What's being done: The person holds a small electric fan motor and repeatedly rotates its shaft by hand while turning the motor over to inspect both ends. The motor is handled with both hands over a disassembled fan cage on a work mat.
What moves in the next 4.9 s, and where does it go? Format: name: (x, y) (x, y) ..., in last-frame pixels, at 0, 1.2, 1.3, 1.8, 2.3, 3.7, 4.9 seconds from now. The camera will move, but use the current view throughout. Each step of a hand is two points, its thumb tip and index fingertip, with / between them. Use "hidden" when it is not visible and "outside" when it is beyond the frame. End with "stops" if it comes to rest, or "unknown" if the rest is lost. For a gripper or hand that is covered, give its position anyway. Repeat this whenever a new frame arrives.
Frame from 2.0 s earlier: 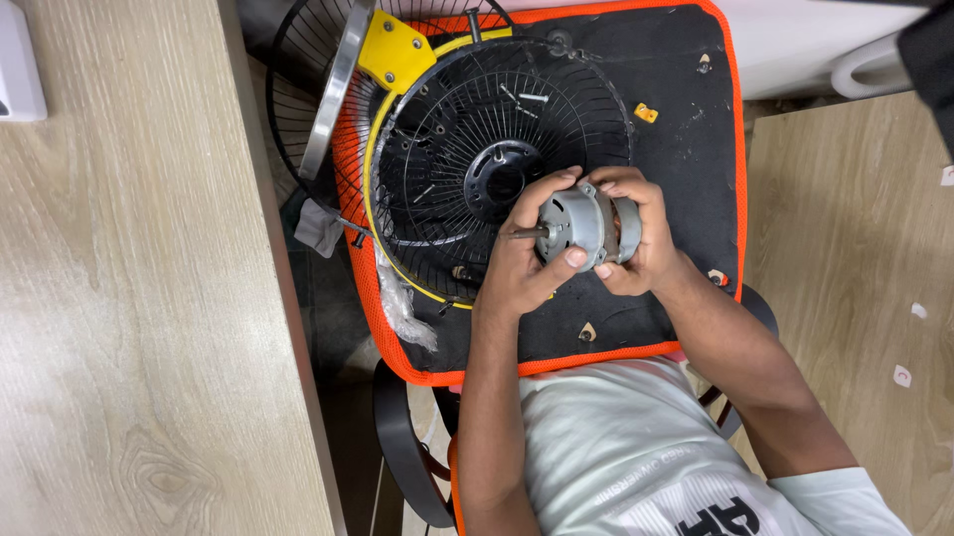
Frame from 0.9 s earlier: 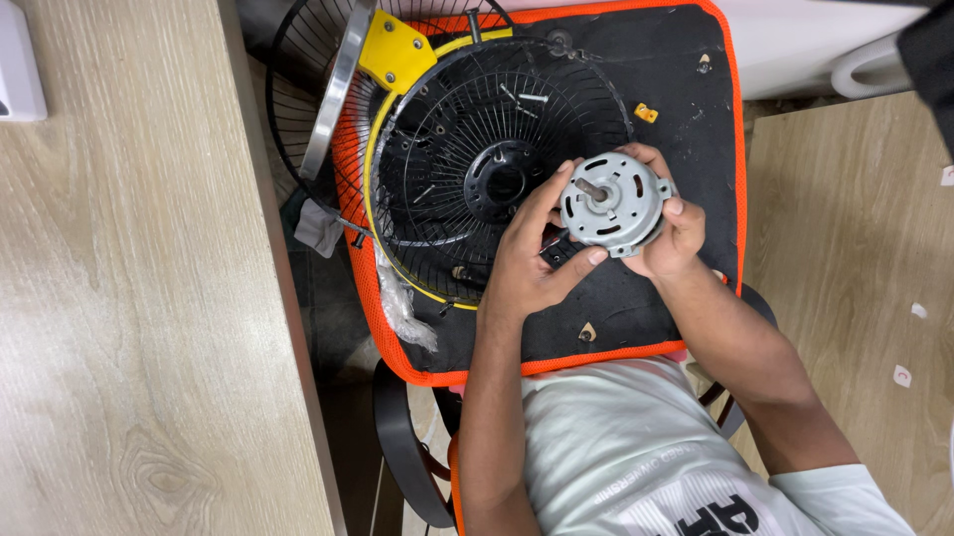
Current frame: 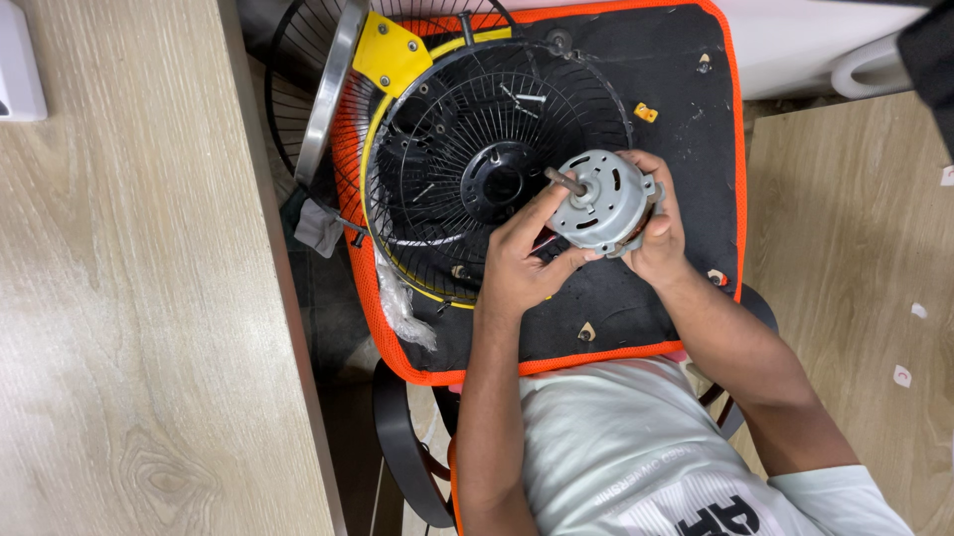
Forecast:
gray electric fan motor: (604, 204) (588, 188) (588, 186) (586, 188) (585, 188) (584, 191) (585, 201)
left hand: (601, 257)/(567, 181) (603, 237)/(553, 164) (601, 231)/(552, 163) (595, 229)/(548, 165) (596, 232)/(545, 164) (578, 242)/(542, 165) (587, 233)/(548, 166)
right hand: (665, 223)/(620, 159) (615, 223)/(610, 153) (613, 221)/(610, 152) (609, 219)/(607, 154) (600, 221)/(607, 154) (603, 218)/(608, 154) (588, 239)/(616, 166)

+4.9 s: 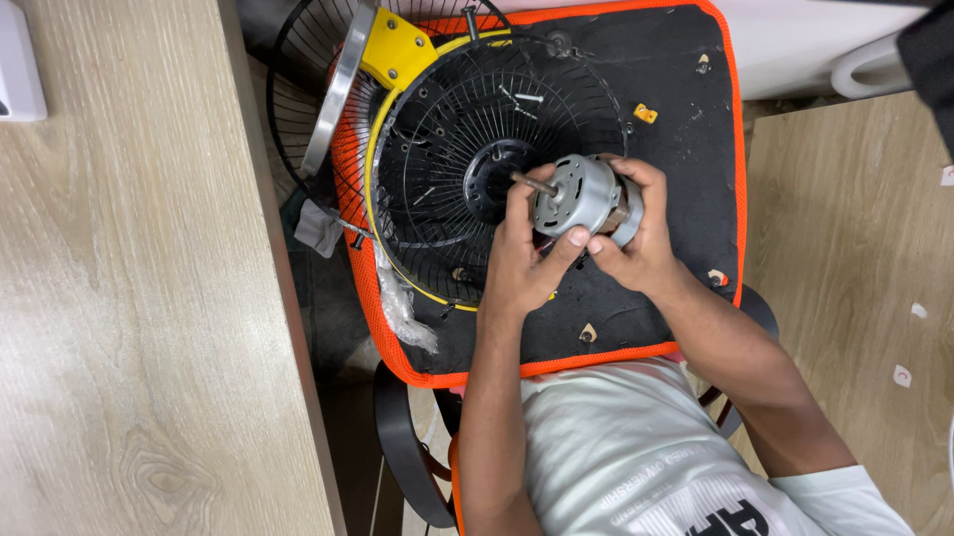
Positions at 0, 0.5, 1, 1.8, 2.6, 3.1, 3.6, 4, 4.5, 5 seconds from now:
left hand: (589, 234)/(550, 167) (577, 218)/(546, 180) (602, 249)/(561, 166) (613, 250)/(555, 157) (617, 249)/(555, 158) (613, 248)/(554, 166) (610, 243)/(551, 162) (610, 243)/(551, 163) (606, 255)/(567, 169) (591, 248)/(565, 171)
right hand: (590, 239)/(617, 167) (570, 243)/(611, 186) (612, 239)/(626, 156) (627, 210)/(610, 149) (625, 216)/(614, 158) (619, 218)/(608, 163) (617, 216)/(605, 161) (615, 216)/(603, 161) (619, 225)/(614, 167) (609, 236)/(604, 176)

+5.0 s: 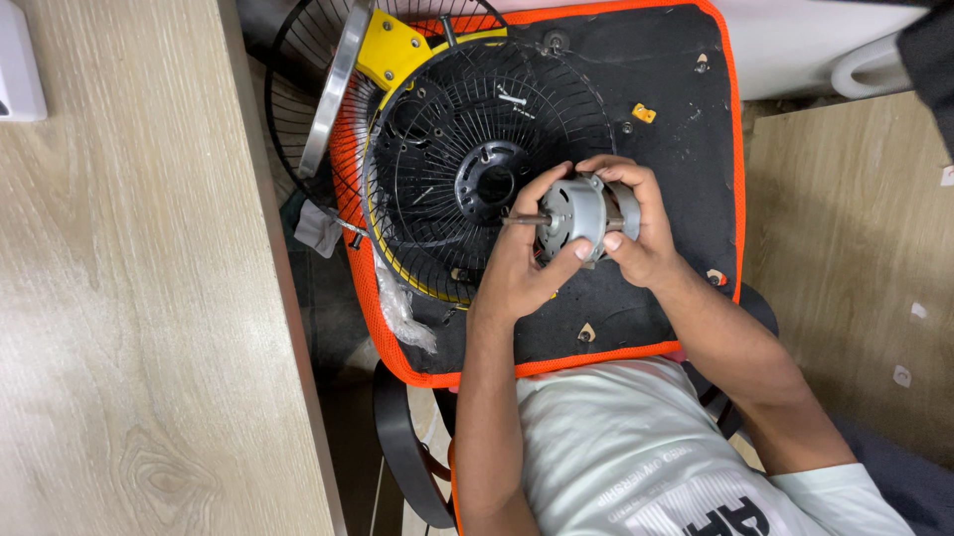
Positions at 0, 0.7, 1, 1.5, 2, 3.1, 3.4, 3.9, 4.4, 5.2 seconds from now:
gray electric fan motor: (587, 217) (572, 210) (570, 211) (573, 212) (571, 212) (580, 211) (578, 217) (577, 196) stops
left hand: (588, 247)/(562, 170) (576, 214)/(549, 175) (571, 211)/(547, 177) (574, 213)/(548, 178) (574, 213)/(548, 178) (577, 237)/(546, 173) (580, 243)/(540, 175) (599, 244)/(526, 159) (595, 231)/(535, 165) (592, 227)/(533, 163)
right hand: (606, 235)/(601, 175) (585, 225)/(586, 167) (582, 229)/(582, 171) (584, 232)/(583, 173) (583, 233)/(583, 174) (602, 224)/(592, 168) (602, 223)/(585, 176) (611, 213)/(606, 157) (619, 216)/(594, 141) (610, 196)/(585, 149)

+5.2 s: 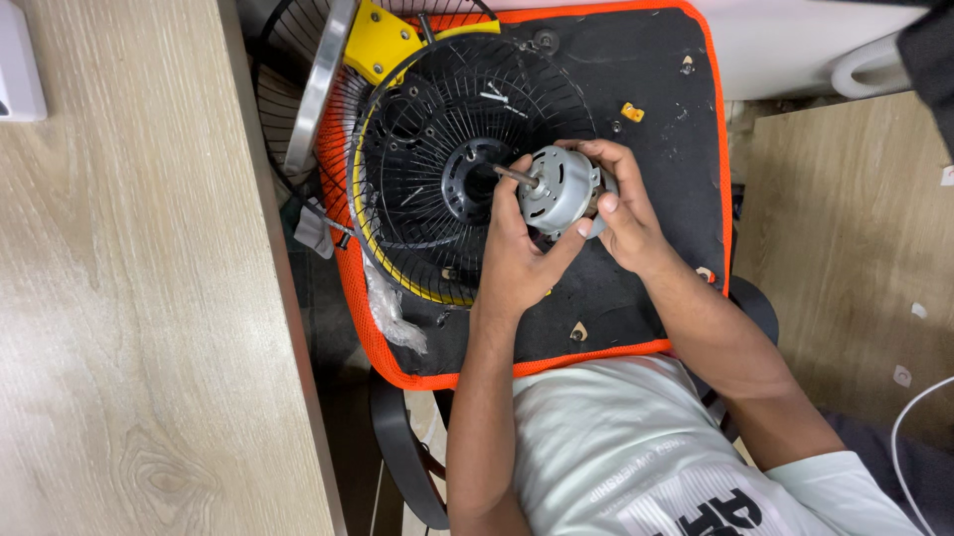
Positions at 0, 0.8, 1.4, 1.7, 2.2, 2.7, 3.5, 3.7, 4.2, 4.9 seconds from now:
gray electric fan motor: (566, 192) (563, 199) (605, 186) (583, 191) (581, 190) (559, 190) (560, 200) (559, 199) (558, 190) (551, 182)
left hand: (588, 226)/(528, 161) (590, 239)/(524, 171) (610, 236)/(553, 156) (597, 229)/(545, 157) (593, 233)/(537, 162) (575, 233)/(515, 157) (590, 233)/(526, 164) (588, 232)/(525, 163) (586, 228)/(519, 153) (584, 217)/(510, 149)
right hand: (606, 194)/(581, 147) (592, 215)/(576, 138) (639, 192)/(609, 140) (612, 203)/(592, 134) (604, 226)/(591, 127) (571, 240)/(573, 138) (573, 242)/(574, 147) (572, 243)/(572, 147) (573, 233)/(579, 132) (567, 220)/(578, 129)

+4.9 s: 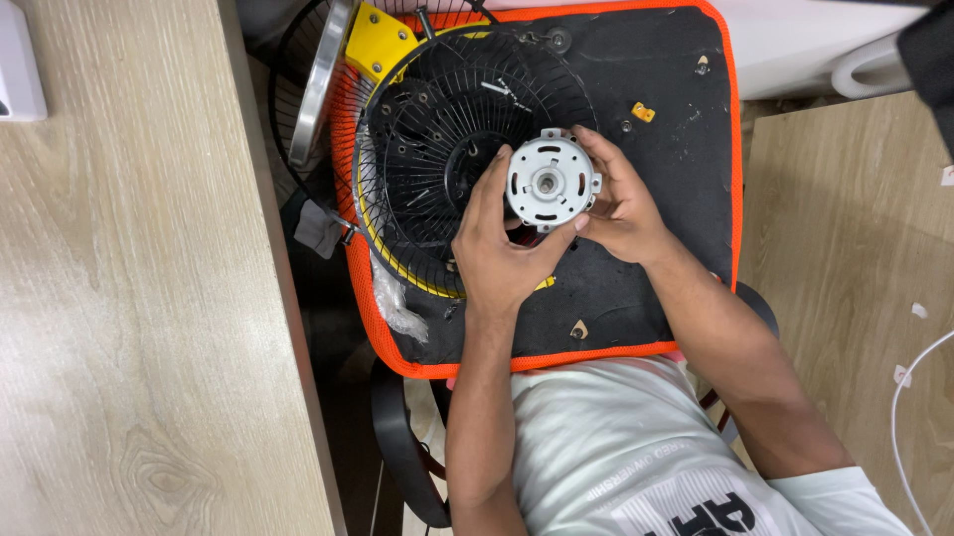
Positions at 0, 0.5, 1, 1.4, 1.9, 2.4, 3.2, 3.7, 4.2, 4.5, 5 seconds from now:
left hand: (584, 216)/(510, 148) (588, 214)/(508, 153) (592, 212)/(515, 168) (593, 215)/(512, 163) (587, 219)/(513, 155) (590, 220)/(516, 153) (589, 232)/(519, 158) (584, 221)/(509, 151) stops
right hand: (568, 219)/(579, 129) (563, 231)/(578, 136) (546, 233)/(585, 142) (550, 230)/(587, 144) (562, 225)/(586, 135) (562, 224)/(585, 135) (577, 238)/(568, 153) (573, 225)/(564, 142) (580, 226)/(564, 145) (582, 227)/(564, 146) (573, 230)/(559, 144)

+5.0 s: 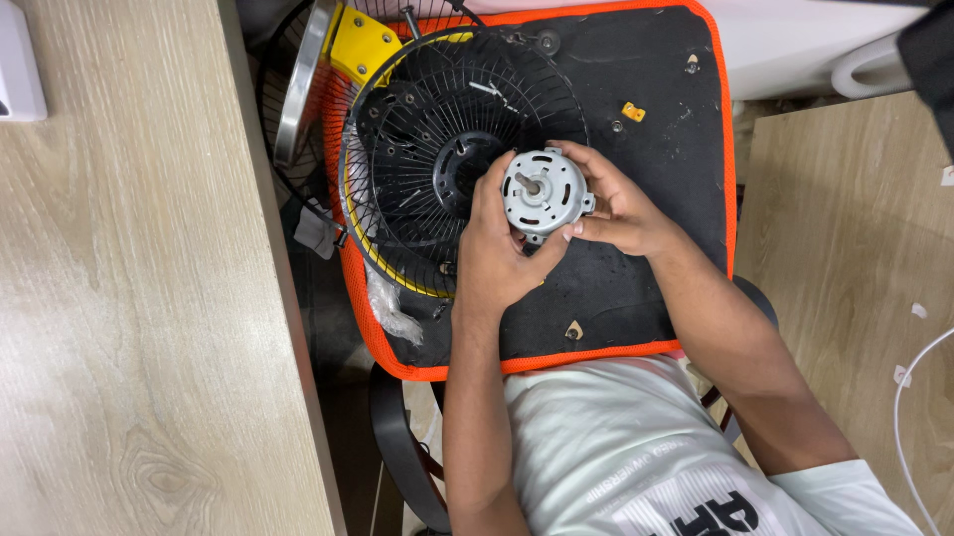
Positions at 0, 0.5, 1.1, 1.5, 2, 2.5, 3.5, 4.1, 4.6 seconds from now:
gray electric fan motor: (544, 194) (547, 190) (550, 187) (544, 191) (563, 193) (564, 192) (571, 202) (582, 196) (590, 199)
left hand: (569, 228)/(508, 151) (571, 227)/(511, 148) (572, 222)/(514, 146) (570, 225)/(508, 149) (590, 229)/(533, 144) (581, 240)/(522, 154) (559, 250)/(541, 158) (589, 249)/(538, 158) (596, 250)/(550, 161)
right hand: (569, 230)/(554, 144) (570, 226)/(560, 142) (572, 223)/(561, 141) (565, 231)/(559, 142) (589, 207)/(569, 141) (592, 206)/(568, 133) (597, 228)/(579, 143) (621, 212)/(588, 135) (632, 211)/(591, 141)

